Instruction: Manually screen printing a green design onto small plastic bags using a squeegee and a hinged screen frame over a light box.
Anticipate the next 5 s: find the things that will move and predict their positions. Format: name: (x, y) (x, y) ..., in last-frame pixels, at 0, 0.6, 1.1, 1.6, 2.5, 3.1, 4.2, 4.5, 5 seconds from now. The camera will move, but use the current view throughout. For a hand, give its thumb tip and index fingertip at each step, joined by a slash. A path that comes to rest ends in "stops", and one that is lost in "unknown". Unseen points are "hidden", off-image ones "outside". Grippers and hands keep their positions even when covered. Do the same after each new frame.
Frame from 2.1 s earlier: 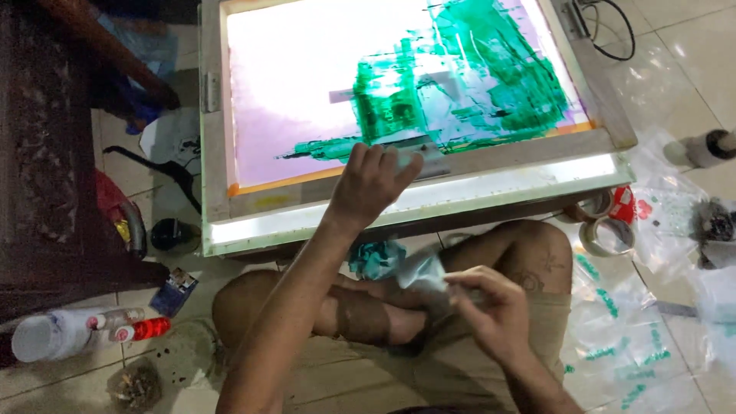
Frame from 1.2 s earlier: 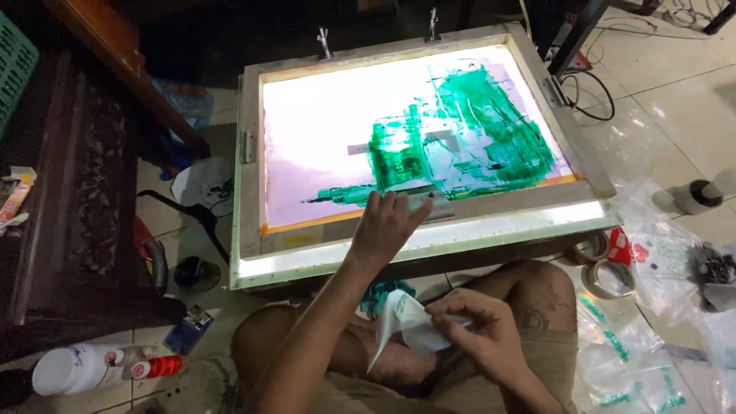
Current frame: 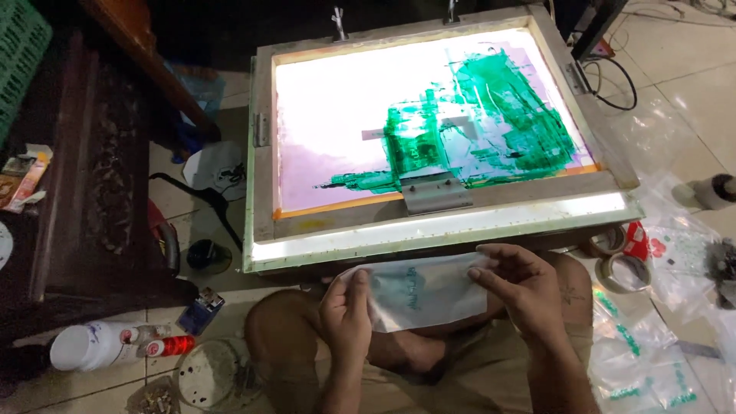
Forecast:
small translucent plastic bag with green print: (421, 293) (423, 282) (413, 295) (419, 305) (411, 312) (407, 308) (446, 290) (441, 280) (426, 282)
left hand: (362, 278)/(370, 274) (382, 271)/(379, 266) (406, 279)/(412, 283) (414, 294)/(401, 240) (344, 296)/(385, 274) (404, 295)/(372, 264) (413, 291)/(430, 286) (418, 292)/(425, 283) (433, 282)/(426, 257)
right hand: (477, 278)/(481, 252) (473, 263)/(479, 248) (434, 280)/(424, 268) (431, 289)/(437, 294) (435, 294)/(433, 299) (431, 294)/(431, 299) (470, 268)/(465, 265) (466, 276)/(464, 279) (462, 275)/(453, 266)

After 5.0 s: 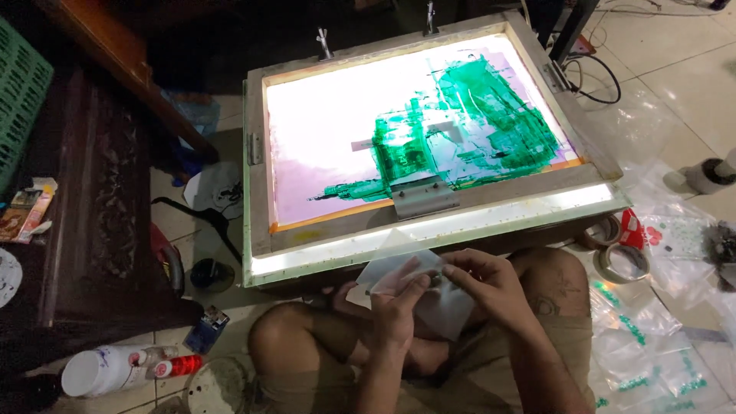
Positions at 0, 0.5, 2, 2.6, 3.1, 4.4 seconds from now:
small translucent plastic bag with green print: (416, 283) (433, 270) (427, 248) (409, 287) (426, 261) (431, 245)
left hand: (423, 282)/(416, 258) (428, 292)/(415, 266) (350, 274)/(352, 267) (408, 275)/(399, 263) (367, 270)/(356, 267) (406, 238)/(403, 207)
right hand: (449, 273)/(440, 265) (451, 256)/(450, 258) (480, 247)/(495, 232) (453, 286)/(472, 262) (484, 243)/(501, 227) (446, 259)/(443, 259)

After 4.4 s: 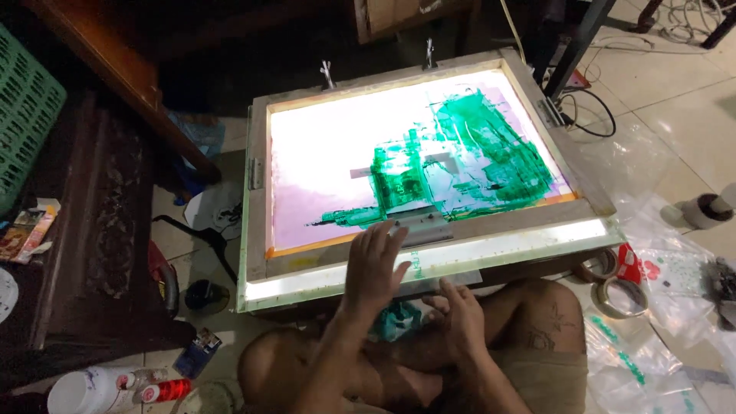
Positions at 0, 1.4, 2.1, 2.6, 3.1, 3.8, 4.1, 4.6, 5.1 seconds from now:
metal-handled squeegee: (419, 227) (430, 221) (426, 222) (423, 224) (419, 226) (423, 222) (422, 221) (425, 219) (433, 220)
hinged wooden printing screen with green ink: (412, 161) (433, 171) (432, 170) (433, 170) (432, 171) (436, 168) (435, 170) (432, 170) (441, 178)
left hand: (405, 262)/(403, 231) (398, 247)/(420, 226) (391, 241)/(423, 215) (397, 242)/(408, 214) (398, 246)/(388, 238) (404, 245)/(429, 217) (402, 236)/(423, 207) (401, 236)/(418, 210) (403, 230)/(425, 203)
right hand: (445, 284)/(443, 283) (430, 297)/(442, 272) (453, 240)/(422, 196) (451, 240)/(429, 215) (435, 234)/(424, 218) (440, 236)/(431, 213) (440, 235)/(433, 215) (436, 308)/(438, 283) (426, 303)/(443, 262)

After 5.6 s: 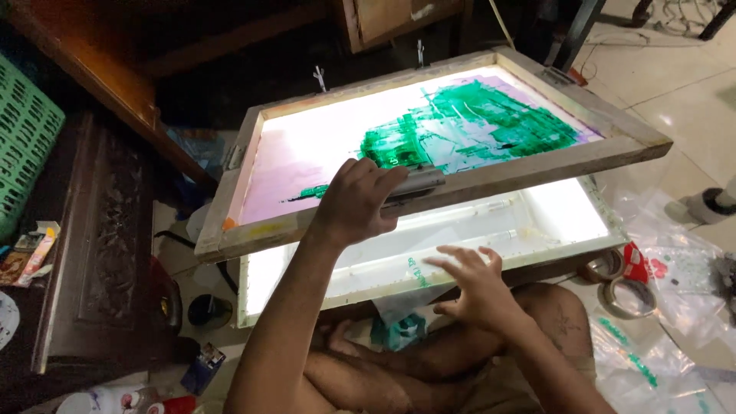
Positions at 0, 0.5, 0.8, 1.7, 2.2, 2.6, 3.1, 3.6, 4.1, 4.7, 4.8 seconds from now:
small translucent plastic bag with green print: (412, 274) (407, 247) (412, 240) (417, 214) stops
metal-handled squeegee: (409, 184) (410, 171) stops
right hand: (435, 311)/(426, 266) (408, 266)/(412, 237) (434, 239)/(432, 214) (443, 212)/(454, 192) (436, 208)/(445, 197) (436, 208)/(446, 195) (440, 206)/(456, 182) (440, 211)/(453, 198) (437, 212)/(451, 200) (433, 220)/(440, 205) (433, 223)/(437, 209)

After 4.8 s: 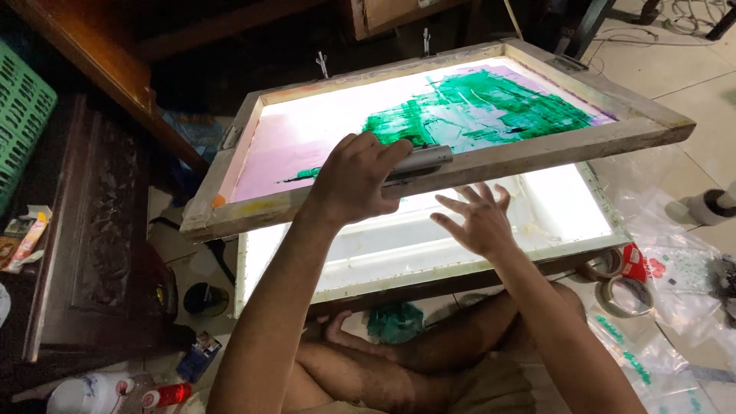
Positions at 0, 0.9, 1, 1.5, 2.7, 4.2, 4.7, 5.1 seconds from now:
metal-handled squeegee: (415, 161) (415, 163) (415, 163) (413, 163) (401, 206) (418, 163) (387, 143) (392, 164)
hinged wooden printing screen with green ink: (425, 130) (425, 130) (425, 131) (424, 132) (409, 148) (403, 145) stops
left hand: (385, 190)/(406, 152) (384, 192)/(406, 152) (385, 192)/(405, 153) (385, 191)/(408, 152) (397, 242)/(403, 212) (390, 235)/(390, 228) (424, 234)/(416, 227) (430, 233)/(423, 223)
right hand: (435, 215)/(439, 201) (434, 216)/(438, 202) (434, 216)/(438, 202) (430, 217)/(440, 198) (425, 229)/(404, 206) (436, 158)/(436, 165) (400, 139)/(397, 141) (402, 159)/(407, 165)

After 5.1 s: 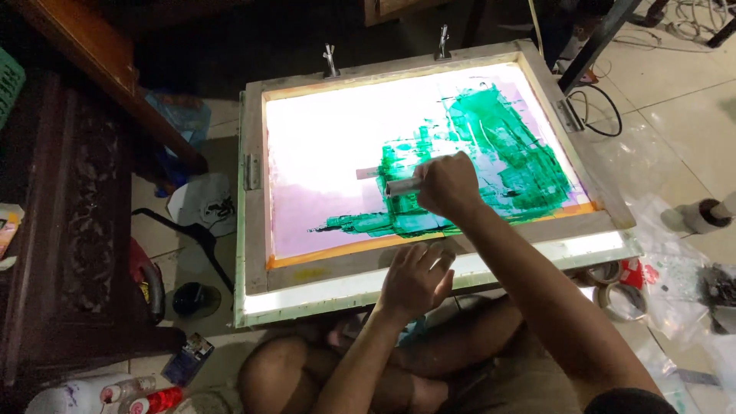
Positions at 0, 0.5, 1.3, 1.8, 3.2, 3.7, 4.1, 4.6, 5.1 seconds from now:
metal-handled squeegee: (412, 185) (426, 222) (410, 174) (421, 221) (379, 244) (382, 236) (389, 235) stops
hinged wooden printing screen with green ink: (419, 161) (419, 161) (419, 161) (419, 161) (426, 165) (437, 166) (443, 176) stops
left hand: (456, 268)/(448, 255) (457, 275)/(448, 263) (455, 269)/(441, 264) (452, 273)/(447, 261) (384, 274)/(388, 245) (377, 259)/(391, 236) (381, 259)/(394, 232) (384, 259)/(397, 233) (383, 261)/(398, 236)
right hand: (423, 180)/(427, 187) (440, 221)/(445, 219) (425, 171)/(424, 174) (434, 223)/(435, 220) (461, 261)/(465, 253) (462, 260)/(478, 282) (469, 229)/(472, 232) (473, 236)/(471, 230) (473, 250)/(477, 238)

